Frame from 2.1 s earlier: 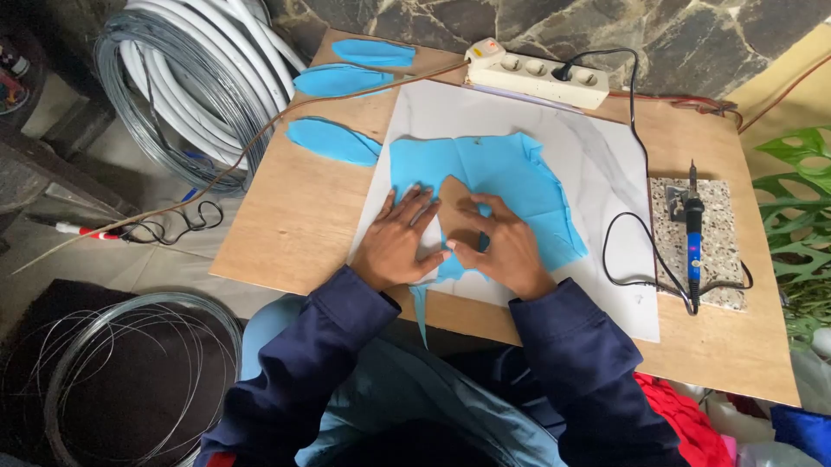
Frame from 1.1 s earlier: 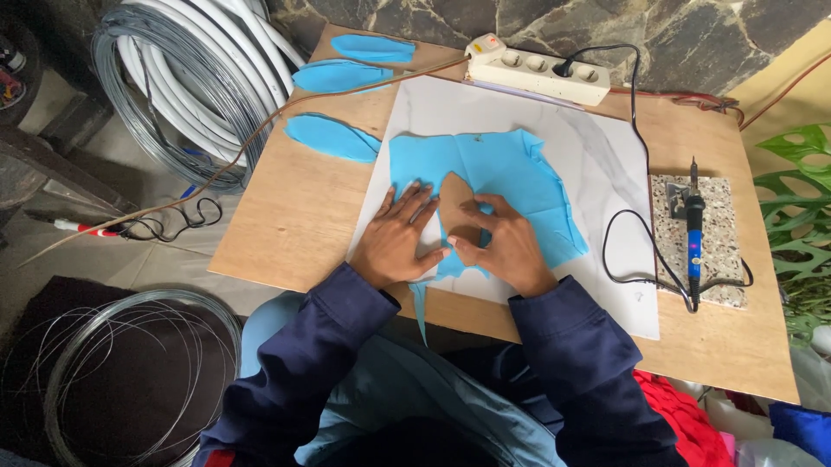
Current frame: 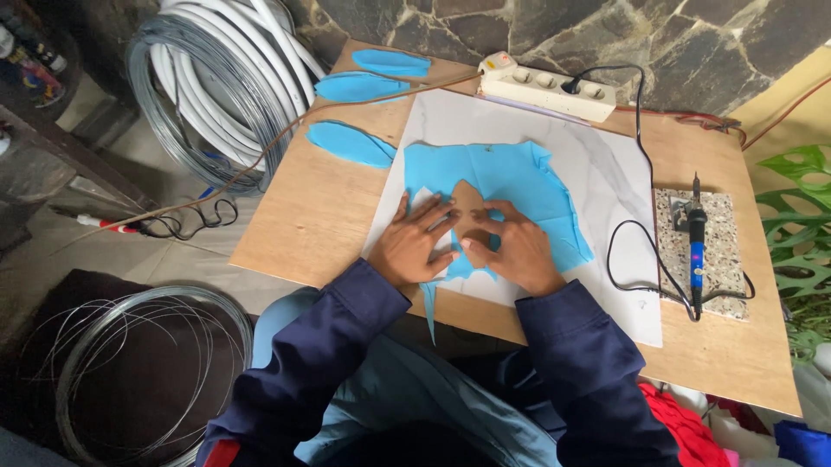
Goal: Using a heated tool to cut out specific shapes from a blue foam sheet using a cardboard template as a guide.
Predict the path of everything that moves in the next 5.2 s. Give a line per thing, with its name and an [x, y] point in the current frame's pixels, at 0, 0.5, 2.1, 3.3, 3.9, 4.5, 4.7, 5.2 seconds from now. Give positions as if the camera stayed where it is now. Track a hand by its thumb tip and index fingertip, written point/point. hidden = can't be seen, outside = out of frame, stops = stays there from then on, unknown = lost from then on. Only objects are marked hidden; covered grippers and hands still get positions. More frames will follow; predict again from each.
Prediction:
blue and black soldering iron: [697, 246] [697, 246] [697, 246] [793, 256] [576, 209] [561, 199] stops
left hand: [457, 254]/[459, 217] [470, 231]/[483, 209] [522, 263]/[523, 254] [489, 251]/[490, 228] [484, 253]/[489, 226] [489, 252]/[489, 226] stops
right hand: [469, 247]/[471, 220] [471, 248]/[468, 229] outside [769, 249]/[774, 234] [563, 209]/[567, 198] [549, 195]/[552, 186] [546, 197]/[550, 188] [544, 199]/[548, 191]

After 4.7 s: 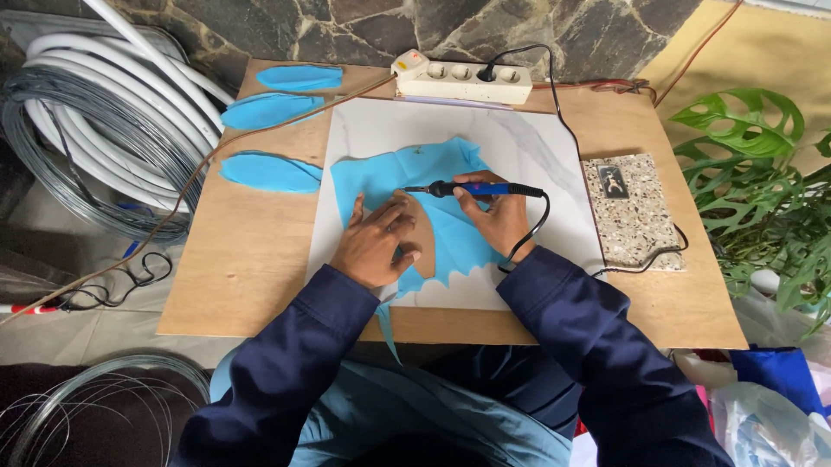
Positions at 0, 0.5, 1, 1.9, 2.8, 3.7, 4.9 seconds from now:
blue and black soldering iron: [470, 188] [468, 192] [471, 204] [484, 240] [478, 289] [467, 331] [469, 212]
right hand: [455, 189]/[457, 179] [453, 192]/[456, 183] [456, 201]/[455, 193] [469, 233]/[467, 227] [468, 283]/[461, 275] [459, 325]/[451, 312] [460, 209]/[457, 199]

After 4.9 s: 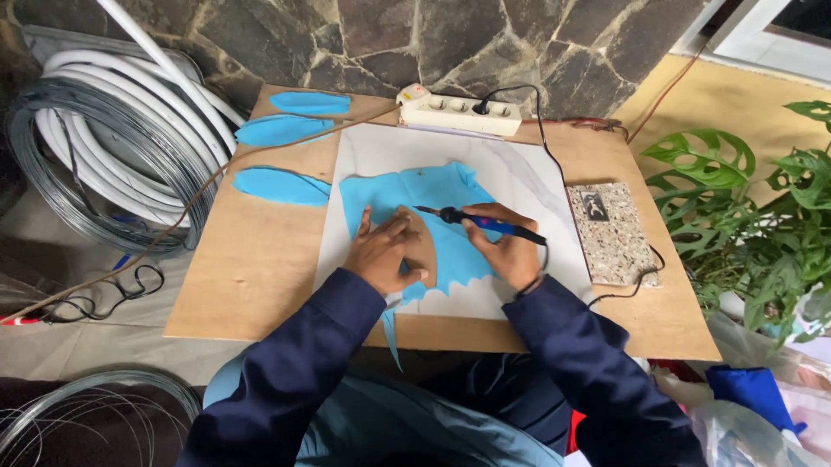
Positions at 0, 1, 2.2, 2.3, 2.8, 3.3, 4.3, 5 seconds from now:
blue and black soldering iron: [476, 221] [470, 217] [480, 290] [480, 295] [477, 320] [484, 328] [459, 217] [421, 204]
right hand: [467, 219]/[465, 211] [457, 215]/[458, 209] [471, 288]/[464, 281] [472, 294]/[464, 287] [465, 323]/[458, 309] [476, 332]/[470, 312] [462, 237]/[450, 237] [422, 209]/[413, 215]

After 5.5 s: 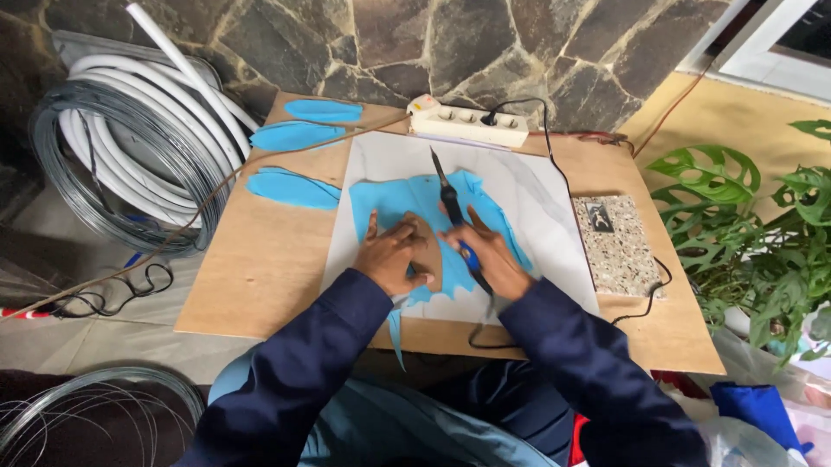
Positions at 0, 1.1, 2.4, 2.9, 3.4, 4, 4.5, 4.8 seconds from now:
blue and black soldering iron: [461, 233] [565, 285] [522, 284] [519, 285] [522, 286] [525, 284] stops
right hand: [448, 249]/[449, 245] [551, 290]/[542, 263] [519, 284]/[511, 280] [514, 286]/[506, 282] [517, 288]/[510, 284] [520, 286]/[512, 282] stops

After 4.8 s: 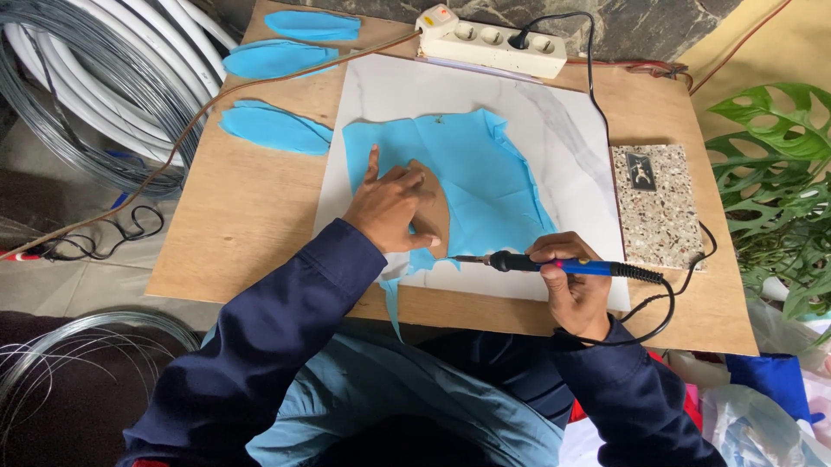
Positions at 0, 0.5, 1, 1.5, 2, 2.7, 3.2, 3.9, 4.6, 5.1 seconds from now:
blue and black soldering iron: [552, 265] [550, 266] [546, 270] [536, 273] [544, 268] [556, 285] [475, 265] [447, 278] [458, 291] [469, 298]
left hand: [430, 238]/[427, 208] [431, 238]/[429, 208] [432, 238]/[429, 208] [432, 238]/[427, 208] [433, 238]/[427, 207] [406, 202]/[421, 204] [405, 234]/[417, 199] [408, 246]/[416, 198] stops
right hand: [546, 267]/[536, 260] [541, 270]/[533, 261] [533, 275]/[526, 262] [523, 277]/[518, 265] [530, 273]/[524, 261] [535, 290]/[535, 273] [450, 268]/[456, 253] [425, 274]/[426, 261] [438, 283]/[439, 269] [450, 293]/[452, 282]

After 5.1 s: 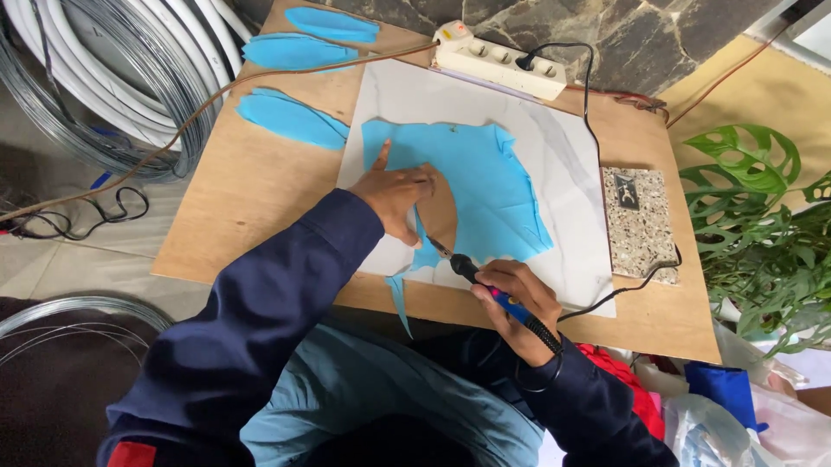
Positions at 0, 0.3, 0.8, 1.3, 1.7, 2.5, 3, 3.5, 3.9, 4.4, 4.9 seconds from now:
blue and black soldering iron: [492, 291] [495, 292] [505, 302] [515, 312] [522, 314] [483, 275] [517, 302] [626, 299] [649, 191] [567, 89] [508, 105]
left hand: [423, 243]/[432, 195] [430, 254]/[438, 185] [429, 255]/[439, 184] [427, 254]/[438, 186] [428, 255]/[438, 190] [429, 258]/[435, 190] [429, 258]/[435, 192] [428, 212]/[426, 198] [440, 232]/[441, 195] [452, 226]/[452, 214] [450, 224]/[450, 220]
right hand: [473, 285]/[476, 274] [476, 285]/[477, 275] [486, 295]/[490, 287] [495, 303]/[499, 296] [502, 306]/[505, 299] [463, 270]/[467, 260] [495, 294]/[501, 285] [596, 288]/[611, 274] [624, 176]/[633, 157] [546, 83]/[545, 74] [488, 103]/[490, 98]

